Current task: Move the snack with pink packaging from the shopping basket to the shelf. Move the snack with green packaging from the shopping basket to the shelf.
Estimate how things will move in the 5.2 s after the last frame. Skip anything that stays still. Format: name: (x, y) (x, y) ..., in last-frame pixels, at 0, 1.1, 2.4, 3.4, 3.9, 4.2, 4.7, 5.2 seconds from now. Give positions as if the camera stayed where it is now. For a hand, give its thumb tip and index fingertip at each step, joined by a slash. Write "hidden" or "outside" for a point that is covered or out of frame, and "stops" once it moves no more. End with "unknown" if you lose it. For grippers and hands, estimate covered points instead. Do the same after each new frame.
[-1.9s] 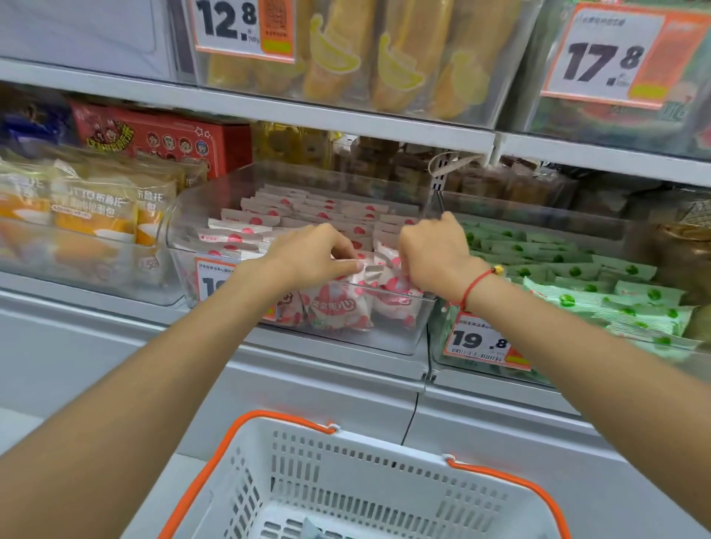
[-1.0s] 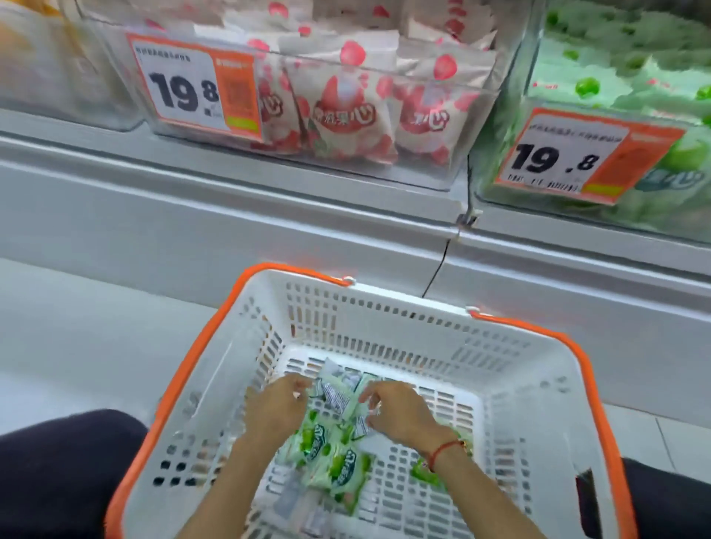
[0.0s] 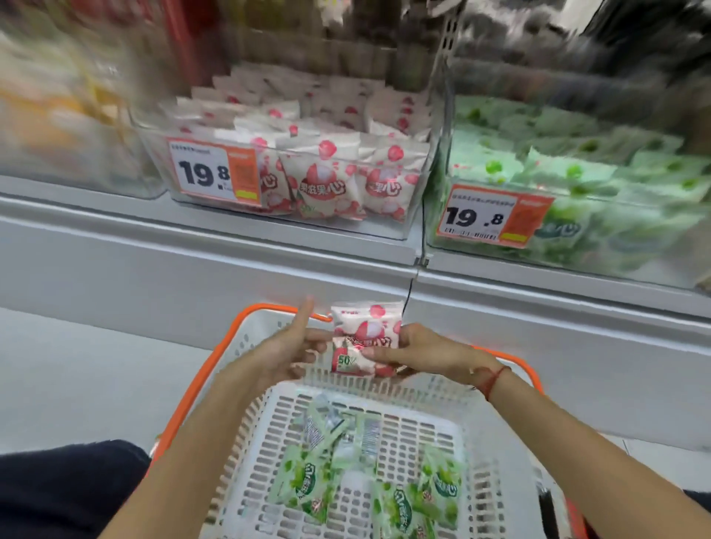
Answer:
pink snack packet: (367, 337) (362, 135) (390, 149) (390, 149) hidden hidden hidden hidden
green snack packet: (358, 441) (358, 441) (358, 441) (385, 387) (541, 273) outside outside (688, 192)
left hand: (314, 299)/(340, 339) (334, 136)/(327, 138) (323, 373)/(331, 372) (387, 379)/(367, 377) (544, 268)/(516, 240) (707, 181)/(698, 167) (685, 199)/(662, 183) (661, 186)/(629, 197)
right hand: (358, 358)/(376, 364) (368, 154)/(378, 118) (372, 409)/(364, 403) (396, 363)/(393, 381) (565, 280)/(547, 277) outside/(690, 182) outside (694, 192)/(679, 150)

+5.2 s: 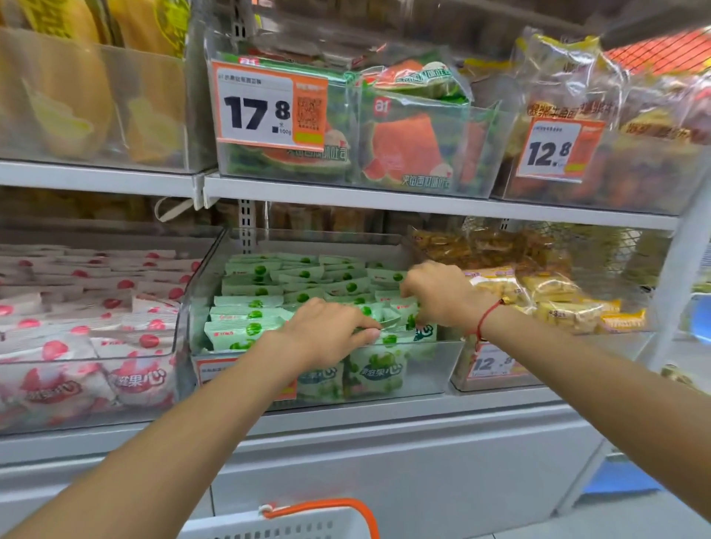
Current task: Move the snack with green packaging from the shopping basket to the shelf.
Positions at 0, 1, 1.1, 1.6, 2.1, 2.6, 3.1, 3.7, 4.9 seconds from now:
green snack packet: outside outside outside outside (360, 451) (437, 306) (430, 345) (426, 361) (426, 361)
left hand: (380, 327)/(374, 332) outside outside outside (342, 462)/(342, 448) (368, 347)/(372, 313) (370, 344)/(371, 313) (355, 354)/(367, 314) outside
right hand: (415, 319)/(400, 289) outside outside outside (362, 457)/(355, 436) (430, 308)/(436, 294) (426, 338)/(418, 324) (418, 318)/(406, 298) outside

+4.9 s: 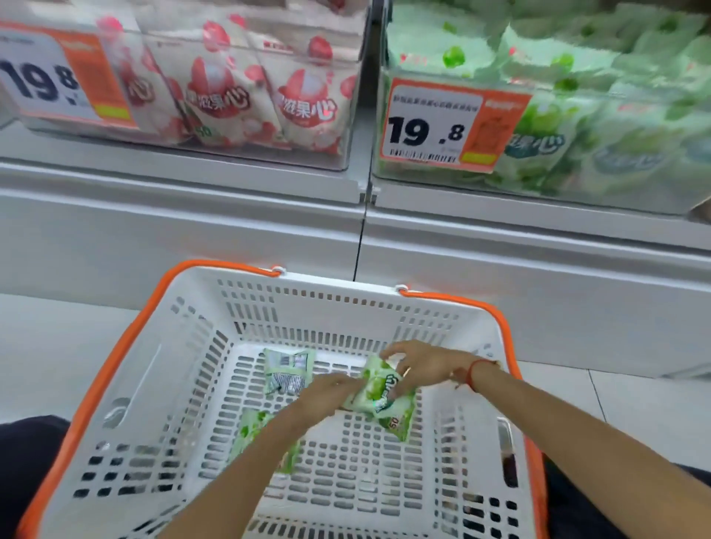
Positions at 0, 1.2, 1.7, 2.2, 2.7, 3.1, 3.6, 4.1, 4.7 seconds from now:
green snack packet: (384, 396) outside outside outside outside outside outside outside hidden
left hand: (368, 379)/(363, 383) (680, 69)/(663, 76) outside outside outside outside (709, 95)/(701, 86) outside (245, 400)/(251, 408)
right hand: (384, 396)/(377, 360) outside outside outside outside outside outside outside (334, 397)/(329, 389)

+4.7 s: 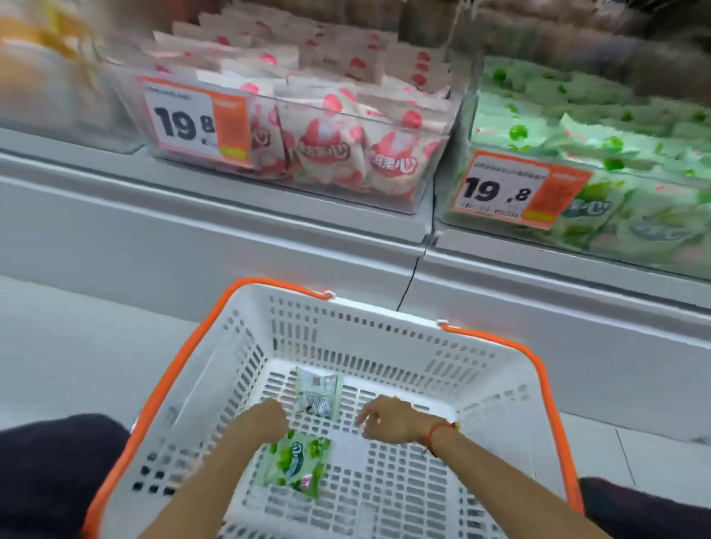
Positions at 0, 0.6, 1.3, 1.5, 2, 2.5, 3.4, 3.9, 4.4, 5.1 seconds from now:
green snack packet: (318, 393) (330, 395) (533, 297) (586, 250) (585, 44) (522, 44) (497, 151) (491, 149) (485, 143) (485, 143)
left hand: (277, 423)/(283, 431) (315, 375)/(313, 382) (512, 256)/(515, 265) (541, 223)/(565, 236) (600, 70)/(590, 34) (554, 25)/outside (496, 153)/(486, 122) (506, 153)/(483, 149) (479, 111)/(501, 105) (281, 460)/(272, 445)
right hand: (365, 428)/(358, 420) (339, 409)/(337, 388) (555, 286)/(531, 294) (613, 237)/(587, 234) outside/(615, 8) (501, 159)/(548, 150) (534, 119)/(523, 139) (524, 163)/(514, 156) (558, 118)/(551, 106) (305, 461)/(313, 423)

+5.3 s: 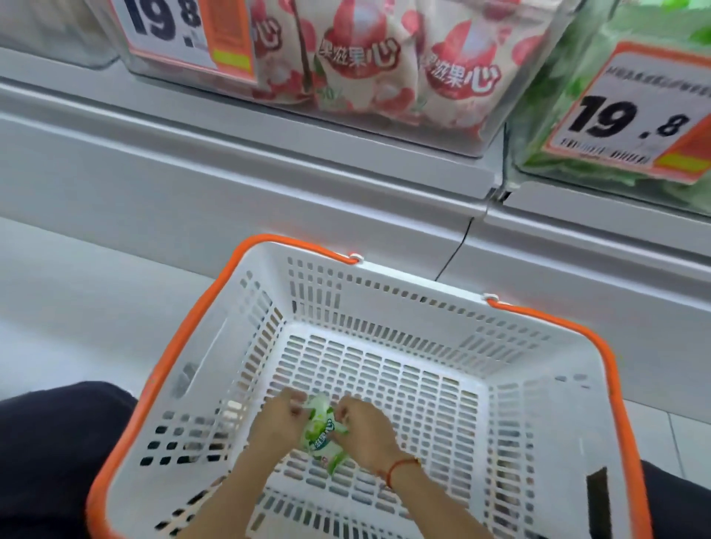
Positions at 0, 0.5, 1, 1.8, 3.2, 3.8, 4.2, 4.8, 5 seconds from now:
green snack packet: (322, 431) (503, 330) hidden outside outside hidden hidden hidden hidden
left hand: (310, 405)/(307, 403) (495, 320)/(475, 310) unknown
right hand: (328, 428)/(337, 419) (512, 328)/(556, 293) outside outside outside/(710, 31) outside outside outside outside

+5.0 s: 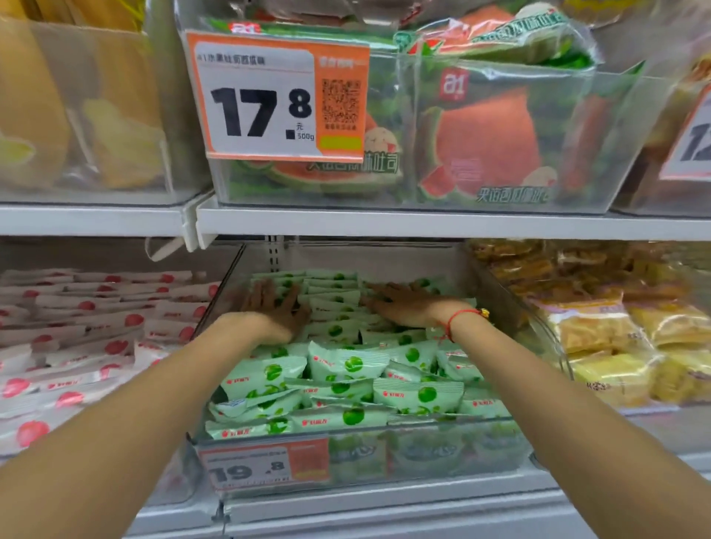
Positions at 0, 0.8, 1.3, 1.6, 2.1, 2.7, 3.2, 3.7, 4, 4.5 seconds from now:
left hand: (308, 307)/(294, 281) (342, 328)/(348, 309) (277, 408)/(281, 382) (260, 403)/(260, 382) (254, 365)/(260, 363) (333, 375)/(318, 364) (395, 398)/(392, 364) (407, 370)/(398, 356) (402, 362)/(385, 354) (393, 360)/(382, 336)
right hand: (363, 300)/(368, 283) (375, 329)/(368, 318) (335, 393)/(337, 343) (326, 385)/(327, 339) (342, 365)/(324, 365) (346, 376)/(337, 362) (438, 401)/(416, 372) (435, 376)/(424, 366) (418, 361)/(409, 355) (419, 347)/(409, 342)

